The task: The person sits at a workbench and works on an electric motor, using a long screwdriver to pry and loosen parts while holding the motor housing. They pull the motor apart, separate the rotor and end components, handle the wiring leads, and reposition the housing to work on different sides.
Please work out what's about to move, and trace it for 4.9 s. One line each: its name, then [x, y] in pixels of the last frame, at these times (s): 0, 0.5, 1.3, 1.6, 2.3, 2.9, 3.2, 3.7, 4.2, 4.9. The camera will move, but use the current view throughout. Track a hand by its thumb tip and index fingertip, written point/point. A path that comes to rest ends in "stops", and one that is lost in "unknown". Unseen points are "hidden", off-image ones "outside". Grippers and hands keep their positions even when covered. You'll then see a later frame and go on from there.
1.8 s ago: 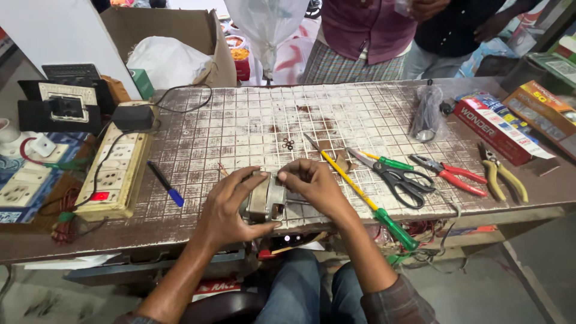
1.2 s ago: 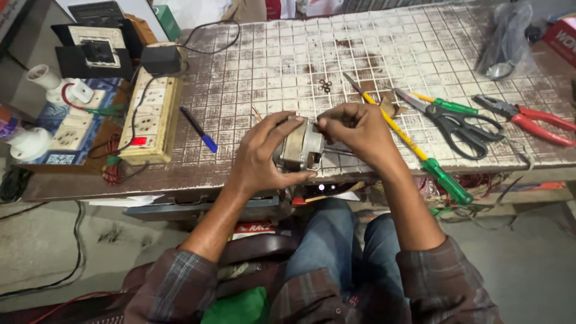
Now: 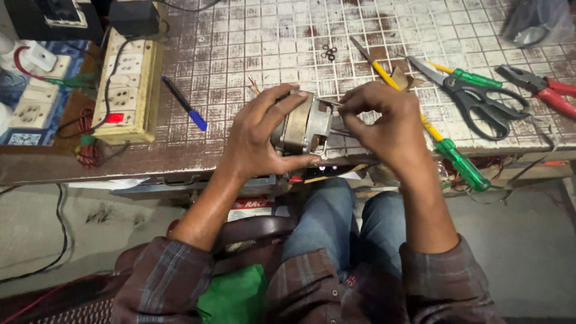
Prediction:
grey metal electric motor: [303, 124] [320, 129] [337, 138] [341, 128] [338, 112] [352, 133] [337, 128] [330, 122] stops
long yellow screwdriver with green handle: [425, 122] [425, 122] [425, 122] [427, 120] [419, 217] [417, 211] [403, 211] [401, 214] [395, 217] [412, 219]
long metal bolt: [333, 103] [372, 109] [378, 110] stops
left hand: [317, 161]/[304, 95] [332, 162]/[321, 103] [350, 177]/[341, 118] [342, 160]/[337, 107] [356, 144]/[346, 90] [374, 153]/[362, 66] [349, 166]/[339, 101] [354, 152]/[332, 102] [356, 151]/[334, 102] [351, 148]/[329, 102]
right hand: [348, 114]/[347, 108] [385, 116]/[392, 111] [418, 129]/[424, 124] [480, 180]/[509, 166] [499, 291]/[502, 283] [496, 304]/[508, 290] [484, 298]/[497, 282] [478, 298]/[490, 279] [466, 302]/[482, 296] [499, 305]/[491, 278]

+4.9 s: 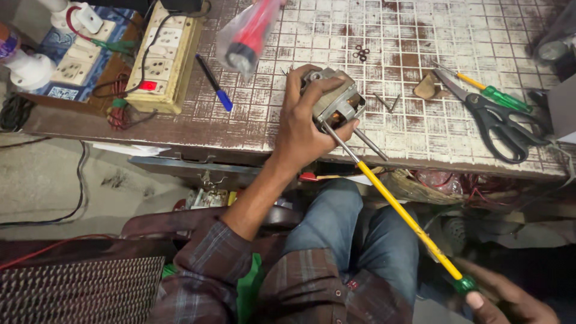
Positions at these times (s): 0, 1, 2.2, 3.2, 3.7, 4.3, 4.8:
grey metal electric motor: [335, 100] [336, 100] [345, 106] [340, 104] stops
long yellow screwdriver with green handle: [406, 217] [421, 213] [400, 214] [412, 222] [406, 223] [451, 167] [439, 116]
long metal bolt: [322, 123] [323, 122] [349, 123] [329, 129] [329, 128] [320, 131] [340, 135]
left hand: [353, 125]/[339, 81] [355, 124]/[341, 77] [359, 125]/[346, 81] [359, 128]/[344, 83] [361, 129]/[344, 85] [352, 133]/[344, 83] [362, 142]/[341, 86]
right hand: [472, 292]/[469, 269] [490, 289]/[494, 263] [476, 302]/[495, 270] [464, 296]/[481, 292] [456, 297]/[472, 284] [490, 244]/[507, 237] [445, 159]/[455, 145]

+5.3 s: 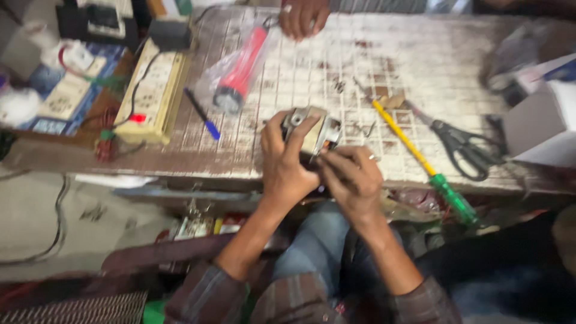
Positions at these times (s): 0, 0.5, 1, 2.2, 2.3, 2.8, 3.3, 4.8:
left hand: [324, 154]/[315, 115] [321, 157]/[315, 118] [325, 160]/[316, 121] [332, 163]/[314, 120] [327, 162]/[314, 119] [326, 164]/[313, 120] [325, 163]/[313, 121] [303, 155]/[278, 85]
right hand: [321, 162]/[326, 152] [318, 163]/[326, 151] [325, 160]/[340, 141] [322, 159]/[339, 143] [321, 160]/[338, 144] [323, 160]/[339, 144] [322, 164]/[337, 146] [327, 160]/[332, 146]

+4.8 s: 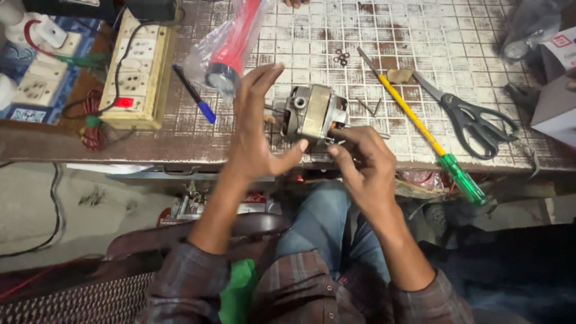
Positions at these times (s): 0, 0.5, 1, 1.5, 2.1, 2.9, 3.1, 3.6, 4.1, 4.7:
grey metal electric motor: [314, 112] [309, 99] [305, 100] [306, 101] [307, 103] [304, 107] [304, 106] [305, 102] [305, 100] [316, 83]
long yellow screwdriver with green handle: [418, 124] [418, 124] [418, 124] [418, 124] [418, 124] [418, 124] [418, 124] [418, 124] [425, 127] [419, 202]
long metal bolt: [328, 141] [323, 140] [315, 145] [319, 140] [324, 141] [355, 138] [379, 113] [383, 105] stops
left hand: [309, 143]/[281, 69] [310, 138]/[303, 65] [307, 135]/[299, 65] [308, 138]/[301, 67] [310, 143]/[302, 70] [305, 144]/[299, 74] [306, 143]/[298, 72] [308, 137]/[299, 69] [317, 84]/[300, 74] [336, 111]/[311, 72]
right hand: [334, 146]/[338, 131] [330, 138]/[337, 125] [323, 140]/[333, 121] [322, 143]/[334, 121] [329, 141]/[336, 130] [360, 134]/[362, 131] [382, 120]/[390, 118] [402, 118]/[412, 111] [444, 168]/[459, 157] [468, 258]/[480, 246]

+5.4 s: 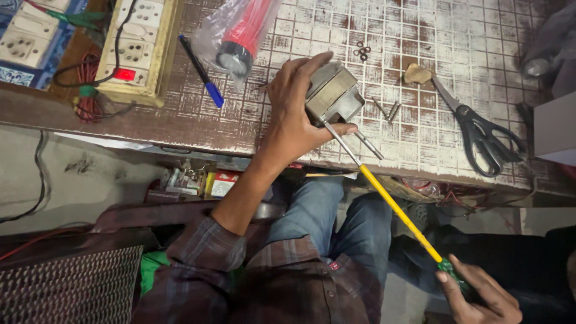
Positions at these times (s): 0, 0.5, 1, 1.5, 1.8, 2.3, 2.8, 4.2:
long yellow screwdriver with green handle: [400, 212] [400, 212] [409, 211] [415, 212] [402, 217] [401, 214] [399, 214] [392, 217]
right hand: [442, 271]/[455, 259] [444, 272]/[442, 252] [441, 272]/[462, 248] [460, 280]/[476, 262] [459, 279]/[437, 272] [434, 280]/[445, 266] [430, 278]/[443, 264] [431, 280]/[428, 267]

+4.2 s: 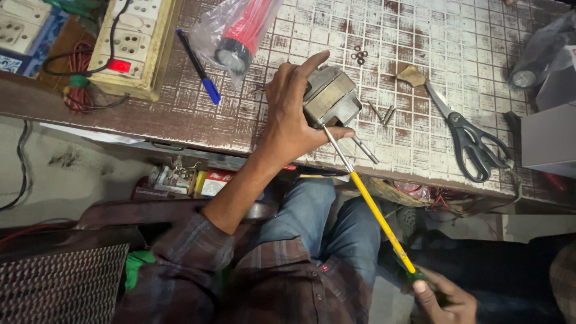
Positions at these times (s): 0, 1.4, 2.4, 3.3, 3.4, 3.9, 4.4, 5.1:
long yellow screwdriver with green handle: [382, 220] [399, 212] [404, 213] [401, 214] [395, 215] [376, 215] [371, 215] [374, 209]
long metal bolt: [321, 123] [320, 124] [323, 124] [321, 127] [316, 127] [308, 126] [298, 124] [298, 122]
right hand: [418, 282]/[416, 269] [435, 266]/[452, 251] [450, 274]/[465, 258] [435, 275]/[460, 252] [446, 270]/[450, 252] [430, 282]/[441, 261] [414, 275]/[428, 264] [415, 266]/[430, 253]

